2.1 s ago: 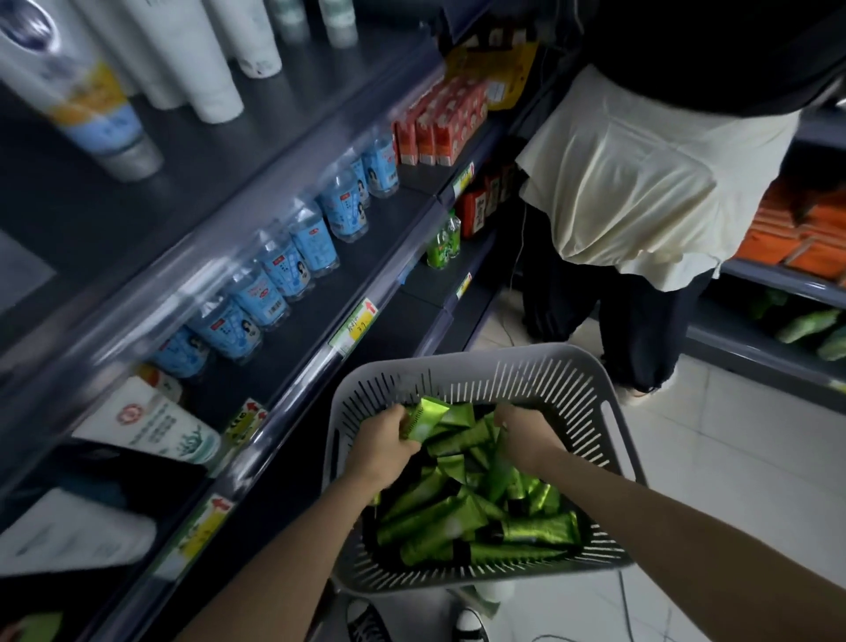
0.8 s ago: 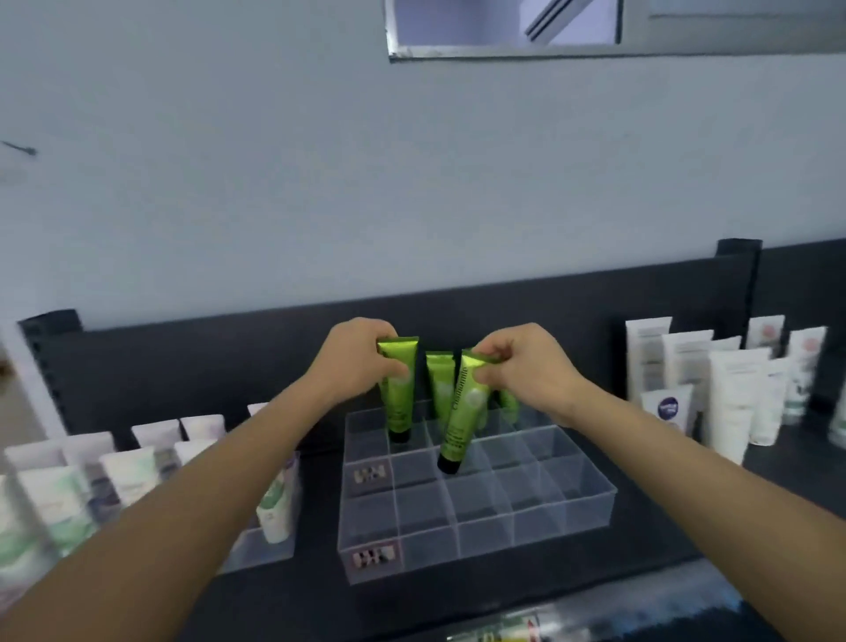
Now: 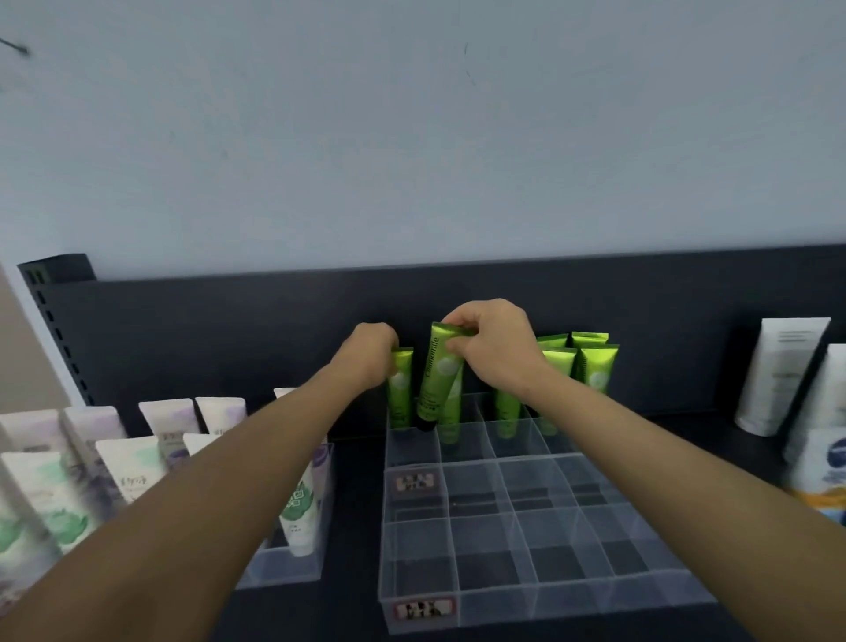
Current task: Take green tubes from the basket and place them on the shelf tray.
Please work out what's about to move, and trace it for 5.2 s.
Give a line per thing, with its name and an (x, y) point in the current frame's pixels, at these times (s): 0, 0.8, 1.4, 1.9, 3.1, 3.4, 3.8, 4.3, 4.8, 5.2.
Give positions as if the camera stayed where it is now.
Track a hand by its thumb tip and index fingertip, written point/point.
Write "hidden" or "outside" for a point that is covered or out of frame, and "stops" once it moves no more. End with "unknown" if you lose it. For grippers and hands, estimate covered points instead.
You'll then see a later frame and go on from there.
green tube with black cap: (400, 387) (393, 354) stops
green tube with black cap: (439, 375) (398, 401) (404, 391) stops
green tube with black cap: hidden hidden hidden hidden outside outside outside outside (549, 443) (416, 406)
green tube with black cap: hidden hidden hidden hidden outside outside outside outside (587, 453) (480, 394)
left hand: (392, 369)/(390, 359) (364, 354)/(362, 334) (564, 478)/(541, 438) outside outside outside outside outside (523, 383)/(523, 367) (412, 366)/(412, 357)
right hand: (449, 339)/(438, 329) (413, 360)/(392, 352) (609, 463)/(598, 444) outside outside outside outside outside (611, 365)/(592, 371) (501, 332)/(485, 337)

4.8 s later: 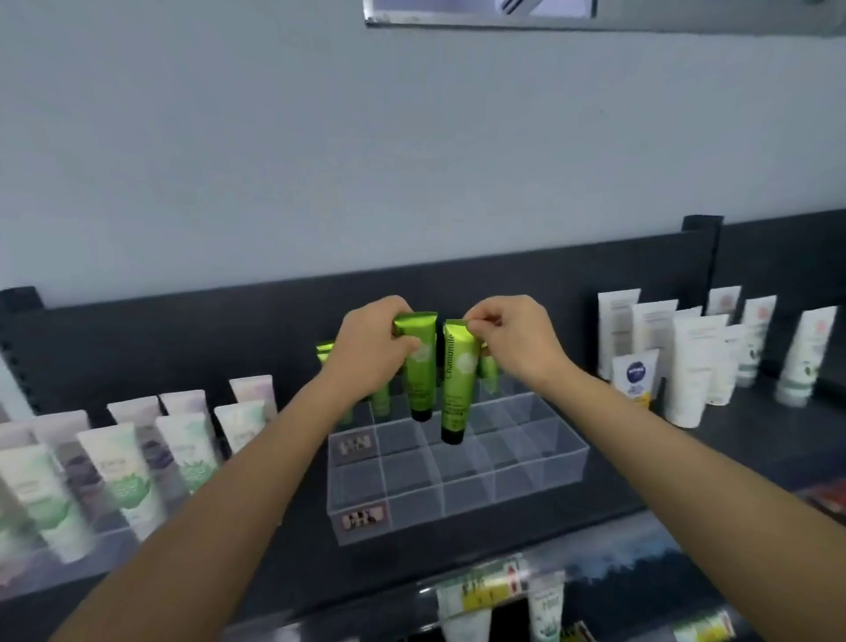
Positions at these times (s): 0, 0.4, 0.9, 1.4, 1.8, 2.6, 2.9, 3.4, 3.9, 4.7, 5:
green tube with black cap: (419, 364) (345, 371) (342, 389) (345, 399) stops
green tube with black cap: (457, 380) (395, 362) (378, 385) (380, 377) stops
green tube with black cap: hidden hidden hidden hidden hidden hidden hidden outside outside outside (702, 542)
green tube with black cap: hidden hidden hidden hidden hidden hidden hidden outside outside outside (778, 565)
left hand: (414, 341)/(412, 330) (341, 348)/(341, 340) (331, 371)/(332, 362) (374, 358)/(366, 338) (576, 470)/(563, 455) outside outside outside outside outside (687, 488)/(690, 490)
right hand: (471, 323)/(460, 329) (406, 315)/(396, 321) (387, 348)/(379, 352) (410, 342)/(411, 329) (588, 458)/(581, 446) outside outside outside outside outside (790, 551)/(775, 526)

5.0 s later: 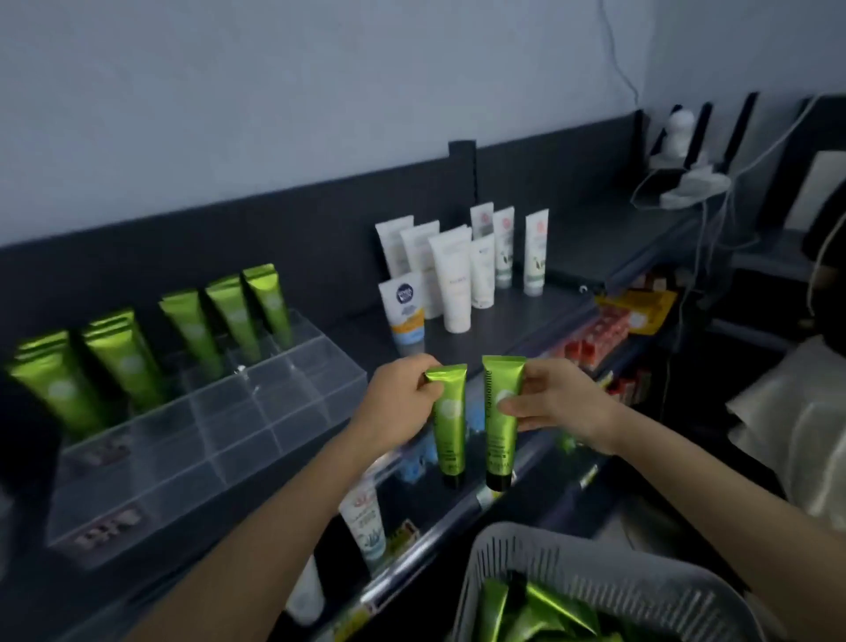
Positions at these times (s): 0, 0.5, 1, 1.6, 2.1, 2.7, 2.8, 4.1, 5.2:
green tube with black cap: (449, 424) (248, 325) (80, 347) (76, 404) (59, 403) stops
green tube with black cap: (501, 421) (272, 310) (157, 321) (120, 382) stops
green tube with black cap: hidden hidden hidden hidden hidden hidden hidden outside (418, 318)
green tube with black cap: hidden hidden hidden hidden hidden hidden hidden outside (476, 337)
left hand: (434, 384)/(437, 385) (215, 283)/(227, 273) (26, 311)/(48, 305) (14, 379)/(41, 366) (85, 354)/(71, 331) (457, 520)/(450, 488) (484, 560)/(479, 531) outside (429, 343)/(416, 339)
right hand: (501, 408)/(494, 393) (280, 298)/(271, 285) (156, 320)/(185, 311) (131, 380)/(146, 372) (169, 374)/(178, 348) (492, 516)/(488, 507) (536, 567)/(528, 559) outside (484, 328)/(488, 321)

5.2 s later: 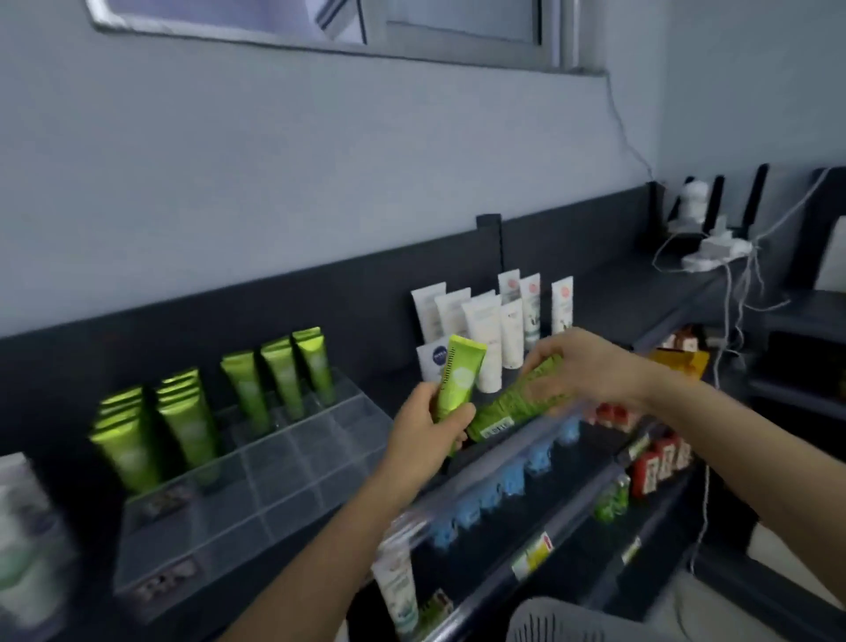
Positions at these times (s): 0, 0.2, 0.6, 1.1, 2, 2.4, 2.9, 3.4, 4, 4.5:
green tube with black cap: (457, 381) (381, 367) (253, 377) (239, 381) (257, 408) (255, 408) (242, 391) stops
green tube with black cap: (516, 402) (430, 372) (303, 368) (292, 379) (283, 385) (283, 390) (279, 373) stops
left hand: (470, 407)/(458, 402) (385, 370)/(377, 380) (263, 380)/(245, 366) (241, 368)/(233, 357) (244, 385)/(226, 382) (246, 375)/(234, 361) (314, 385)/(309, 365) (544, 581)/(538, 553) outside outside
right hand: (523, 394)/(526, 387) (443, 365)/(446, 356) (320, 350)/(321, 346) (303, 354)/(305, 353) (282, 384)/(288, 348) (285, 374)/(289, 357) (347, 378)/(345, 369) (593, 591)/(586, 584) outside outside

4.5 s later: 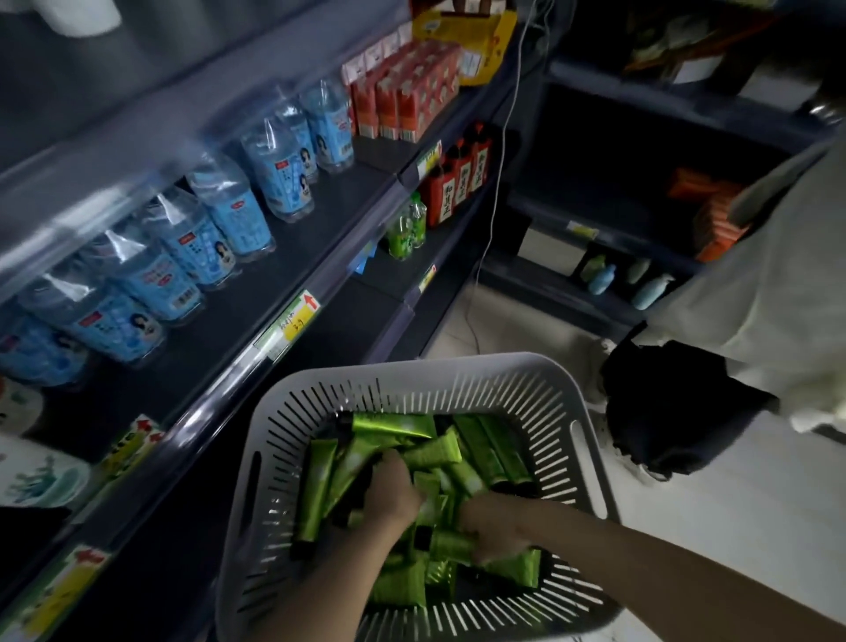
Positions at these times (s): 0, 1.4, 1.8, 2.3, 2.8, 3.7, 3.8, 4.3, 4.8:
green tube with black cap: (423, 503) outside hidden hidden hidden hidden hidden hidden hidden
green tube with black cap: (456, 545) outside hidden hidden hidden hidden hidden hidden hidden
left hand: (422, 485)/(409, 468) outside unknown
right hand: (474, 555)/(482, 536) outside/(70, 83) unknown

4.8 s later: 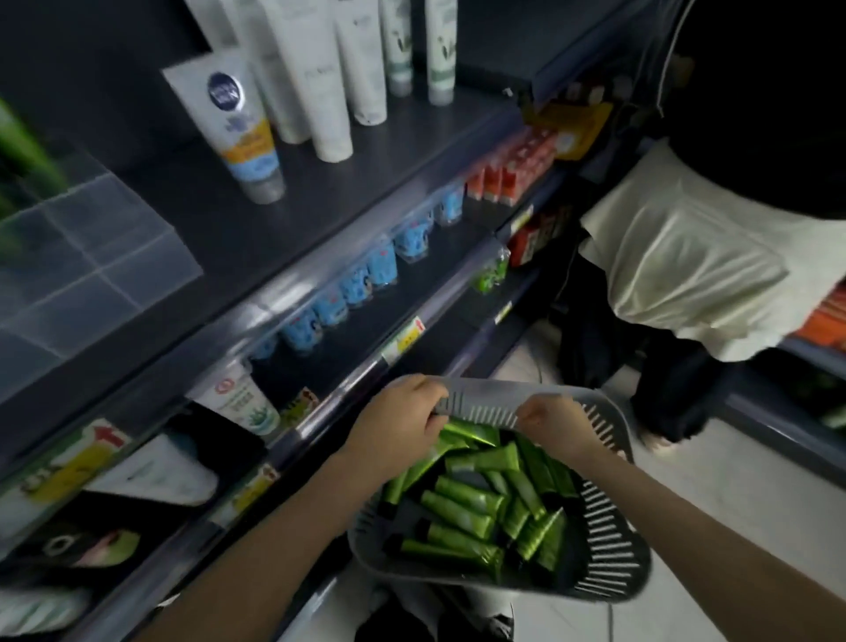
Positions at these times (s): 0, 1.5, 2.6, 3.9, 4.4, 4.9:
green tube with black cap: hidden (468, 421) (117, 112) outside outside outside
green tube with black cap: hidden (511, 443) (209, 113) (36, 137) hidden hidden
left hand: (446, 408)/(444, 388) (479, 442)/(480, 437) (114, 70)/(98, 31) outside outside (8, 90)/outside
right hand: (522, 425)/(515, 432) (514, 471)/(516, 462) (215, 147)/(189, 117) (39, 156)/(25, 124) (91, 112)/(71, 101) (119, 134)/(102, 111)

